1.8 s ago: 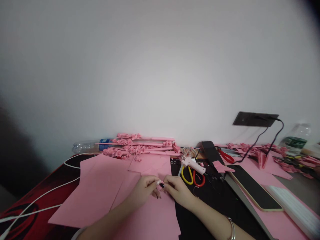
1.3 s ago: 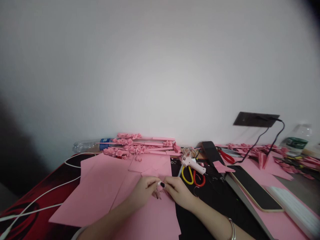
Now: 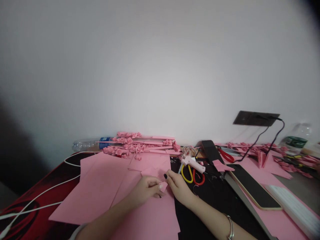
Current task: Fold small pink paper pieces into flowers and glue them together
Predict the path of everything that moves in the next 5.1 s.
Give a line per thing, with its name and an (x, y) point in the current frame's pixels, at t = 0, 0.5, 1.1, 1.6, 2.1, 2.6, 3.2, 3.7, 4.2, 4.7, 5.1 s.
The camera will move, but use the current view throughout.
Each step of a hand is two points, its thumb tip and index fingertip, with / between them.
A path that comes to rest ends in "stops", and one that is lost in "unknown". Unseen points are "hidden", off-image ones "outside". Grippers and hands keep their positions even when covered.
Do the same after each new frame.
small folded pink paper flower: (163, 186) (160, 178) (161, 180) (160, 180) (160, 179) (159, 179) (161, 179) (160, 182) (161, 180) stops
left hand: (165, 184)/(165, 189) (161, 176)/(160, 178) (163, 178)/(161, 182) (163, 177)/(161, 183) (162, 176)/(159, 182) (162, 176)/(160, 181) (163, 180)/(160, 180) (164, 182)/(162, 178) (163, 182)/(162, 175) (162, 176)/(162, 179) (159, 174)/(160, 177)
right hand: (166, 176)/(169, 184) (168, 178)/(165, 177) (165, 179)/(166, 182) (164, 182)/(167, 184) (165, 184)/(168, 187) (165, 183)/(164, 184) (167, 175)/(168, 181) (165, 181)/(167, 189) (165, 180)/(167, 187) (165, 180)/(167, 187) (165, 181)/(161, 181)

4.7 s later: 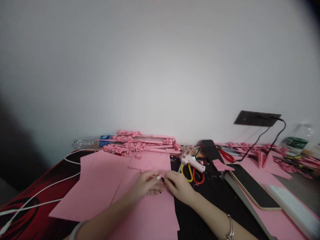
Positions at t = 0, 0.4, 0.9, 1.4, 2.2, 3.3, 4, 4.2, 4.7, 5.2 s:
right hand: (165, 179)/(167, 185) (165, 180)/(161, 180) (162, 184)/(163, 176) (164, 180)/(164, 180) (166, 177)/(167, 180) (160, 182)/(166, 186) (164, 178)/(168, 186) stops

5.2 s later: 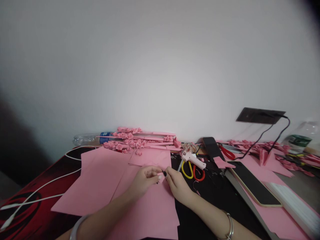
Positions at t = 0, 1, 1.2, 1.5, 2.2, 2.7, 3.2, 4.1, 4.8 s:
right hand: (166, 174)/(169, 181) (165, 175)/(167, 177) (165, 174)/(169, 178) (165, 177)/(167, 180) (167, 175)/(167, 178) (166, 177)/(165, 179) (168, 173)/(166, 174) (166, 176)/(170, 183) (167, 174)/(167, 180)

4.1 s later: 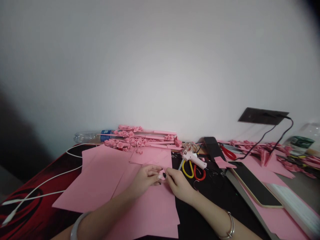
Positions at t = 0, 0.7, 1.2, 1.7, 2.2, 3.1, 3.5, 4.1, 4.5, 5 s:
left hand: (163, 175)/(161, 170) (164, 179)/(162, 169) (165, 175)/(161, 177) (164, 174)/(161, 178) (164, 175)/(161, 178) (164, 175)/(159, 180) (164, 177)/(158, 181) (164, 177)/(161, 181) (163, 177)/(166, 177) (165, 181)/(164, 187)
right hand: (166, 175)/(170, 182) (168, 173)/(167, 179) (170, 170)/(164, 173) (168, 173)/(161, 172) (168, 174)/(161, 173) (168, 176)/(161, 179) (169, 175)/(160, 177) (169, 174)/(160, 178) (170, 175)/(162, 178) (167, 169)/(167, 174)

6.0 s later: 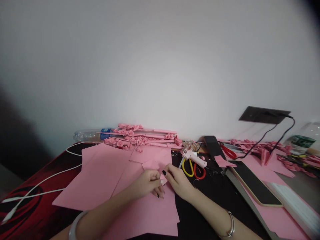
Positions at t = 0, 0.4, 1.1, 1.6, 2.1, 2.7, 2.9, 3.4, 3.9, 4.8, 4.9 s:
small folded pink paper flower: (163, 179) (162, 179) (162, 175) (157, 166) (159, 172) (159, 172) (160, 173) (160, 174) (160, 173) (163, 186) (163, 186)
left hand: (167, 180)/(161, 185) (163, 182)/(160, 185) (165, 176)/(166, 175) (161, 168)/(159, 171) (163, 173)/(161, 176) (163, 173)/(163, 180) (164, 174)/(163, 183) (164, 175)/(162, 184) (164, 176)/(163, 183) (164, 187)/(163, 193) (164, 189)/(163, 194)
right hand: (166, 171)/(168, 177) (164, 179)/(168, 183) (166, 173)/(168, 181) (174, 165)/(171, 165) (172, 171)/(162, 171) (172, 173)/(162, 173) (171, 173)/(161, 175) (170, 173)/(160, 176) (171, 173)/(159, 174) (162, 179)/(165, 186) (162, 181)/(165, 190)

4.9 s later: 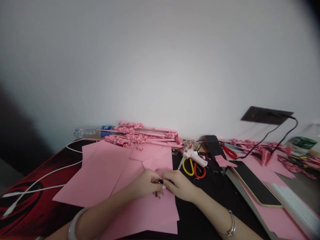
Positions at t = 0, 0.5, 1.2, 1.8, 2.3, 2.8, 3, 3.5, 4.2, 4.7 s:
small folded pink paper flower: (163, 185) (162, 178) (161, 173) (162, 172) (162, 172) (163, 172) (163, 171) (163, 173) (162, 175) (161, 176)
left hand: (164, 187)/(163, 193) (164, 180)/(163, 187) (161, 174)/(161, 182) (160, 168)/(161, 180) (159, 172)/(159, 180) (159, 170)/(161, 178) (159, 170)/(161, 177) (159, 174)/(161, 179) (161, 178)/(160, 183) (160, 176)/(157, 180)
right hand: (163, 179)/(166, 188) (165, 173)/(167, 181) (164, 173)/(164, 174) (164, 171)/(166, 173) (164, 171)/(166, 173) (164, 171)/(167, 172) (165, 170)/(167, 171) (164, 172)/(166, 173) (163, 178)/(166, 176) (163, 173)/(165, 176)

